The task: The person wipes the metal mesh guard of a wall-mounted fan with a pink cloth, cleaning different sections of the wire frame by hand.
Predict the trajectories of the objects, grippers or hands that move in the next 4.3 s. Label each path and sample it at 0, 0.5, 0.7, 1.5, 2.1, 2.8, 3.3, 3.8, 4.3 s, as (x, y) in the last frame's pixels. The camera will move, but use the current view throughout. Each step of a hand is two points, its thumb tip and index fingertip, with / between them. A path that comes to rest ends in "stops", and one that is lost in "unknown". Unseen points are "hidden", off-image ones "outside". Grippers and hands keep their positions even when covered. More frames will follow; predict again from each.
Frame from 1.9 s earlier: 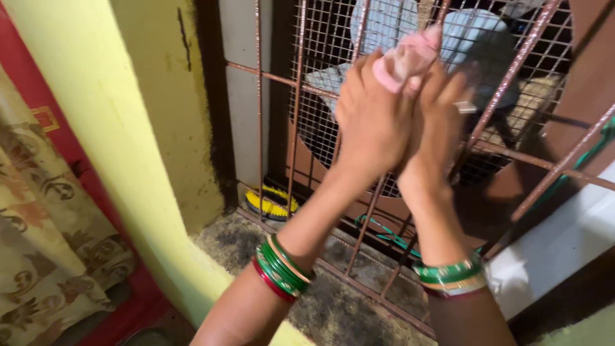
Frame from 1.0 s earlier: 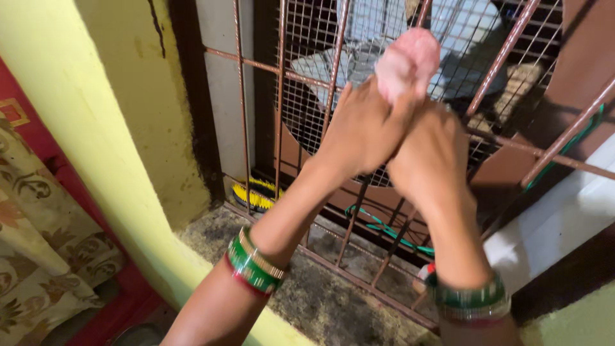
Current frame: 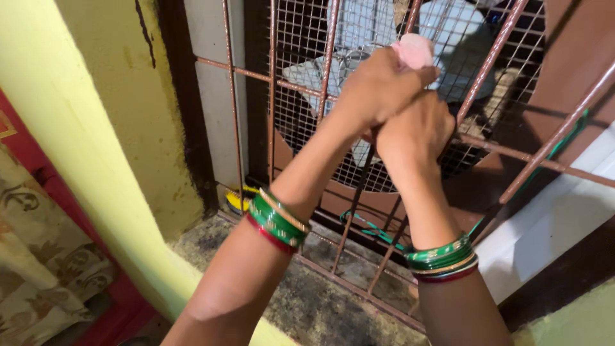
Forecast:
pink cloth: (414, 52) (399, 89) (404, 110) (398, 148) (377, 60) (413, 17) outside outside outside
left hand: (428, 74)/(412, 76) (390, 108)/(384, 61) (381, 153)/(384, 94) (384, 142)/(377, 119) (364, 109)/(367, 65) (435, 45)/(394, 14) outside outside outside
right hand: (385, 94)/(396, 98) (379, 119)/(388, 116) (369, 162)/(361, 150) (390, 148)/(428, 112) (384, 71)/(407, 59) (404, 29)/(402, 20) outside outside outside

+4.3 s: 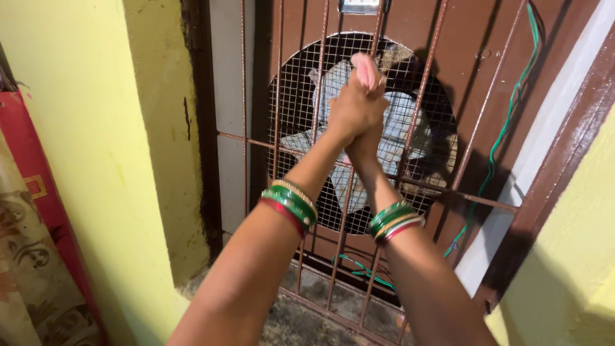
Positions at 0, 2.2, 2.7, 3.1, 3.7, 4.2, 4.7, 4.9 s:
pink cloth: (366, 72) hidden (400, 31) (416, 85) (428, 73) (436, 28) (407, 129) (398, 164)
right hand: (335, 106)/(351, 98) outside (460, 14)/(431, 4) (429, 111)/(407, 113) (414, 111)/(419, 102) (421, 51)/(425, 44) (407, 141)/(420, 123) (404, 190)/(418, 169)

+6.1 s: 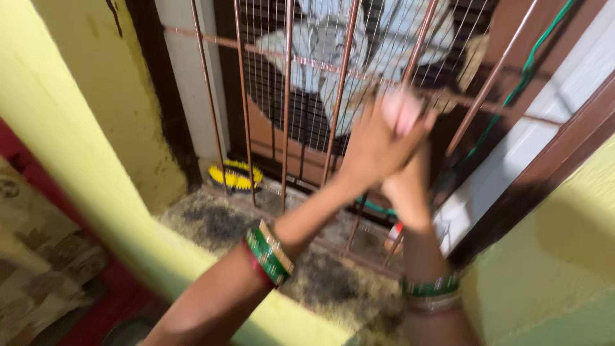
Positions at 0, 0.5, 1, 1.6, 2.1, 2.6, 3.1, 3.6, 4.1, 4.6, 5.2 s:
pink cloth: (401, 110) (383, 155) (399, 129) (403, 108) (365, 200) (347, 211) (342, 221) (348, 212) (353, 258) (352, 214) (353, 225)
left hand: (419, 131)/(392, 114) (394, 169)/(378, 150) (406, 141)/(393, 119) (410, 120)/(394, 107) (366, 210)/(360, 191) (359, 208)/(365, 217) (354, 225)/(360, 235) (354, 209)/(358, 226) (352, 243)/(358, 253) (364, 217)/(361, 221) (378, 243)/(360, 239)
right hand: (401, 132)/(387, 127) (381, 165)/(376, 162) (383, 148)/(401, 132) (380, 133)/(393, 113) (353, 211)/(364, 198) (361, 216)/(370, 207) (357, 233)/(356, 221) (358, 230)/(361, 223) (357, 274)/(355, 241) (365, 219)/(359, 211) (364, 235)/(364, 240)

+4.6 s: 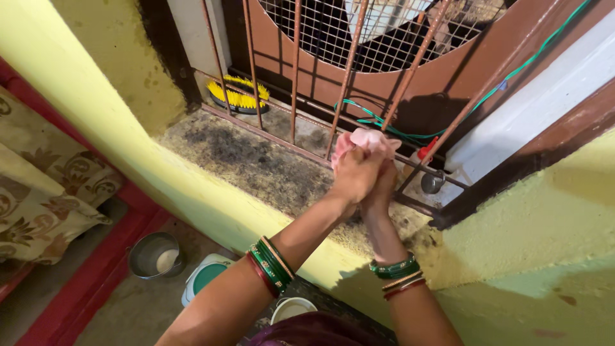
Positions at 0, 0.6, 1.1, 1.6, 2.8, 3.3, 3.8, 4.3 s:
pink cloth: (365, 145) (365, 157) (360, 173) (358, 153) (332, 144) (329, 152) (322, 129) (319, 129)
left hand: (379, 148)/(375, 154) (392, 177)/(371, 174) (371, 189)/(364, 169) (365, 171)/(362, 163) (344, 144)/(351, 142) (339, 143)/(353, 143) (344, 131)/(347, 130) (337, 135)/(344, 136)
right hand: (379, 151)/(373, 143) (377, 168)/(377, 174) (366, 181)/(366, 182) (359, 160)/(358, 158) (337, 143)/(339, 142) (338, 143)/(339, 147) (325, 142)/(327, 135) (311, 142)/(330, 133)

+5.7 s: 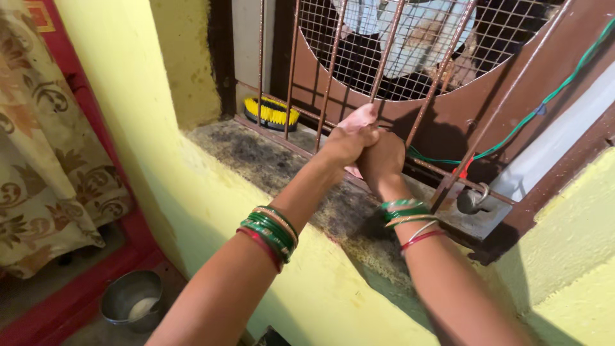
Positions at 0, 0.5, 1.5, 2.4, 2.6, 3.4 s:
pink cloth: (358, 121) (342, 153) (362, 131) (369, 137) (364, 150) (366, 142)
left hand: (376, 132)/(371, 128) (372, 162)/(370, 165) (373, 151)/(346, 132) (381, 155)/(355, 148) (371, 167)/(361, 156) (369, 152)/(350, 151)
right hand: (354, 142)/(362, 145) (360, 159)/(361, 143) (351, 168)/(360, 138) (370, 143)/(358, 139) (361, 173)/(356, 140) (349, 154)/(354, 144)

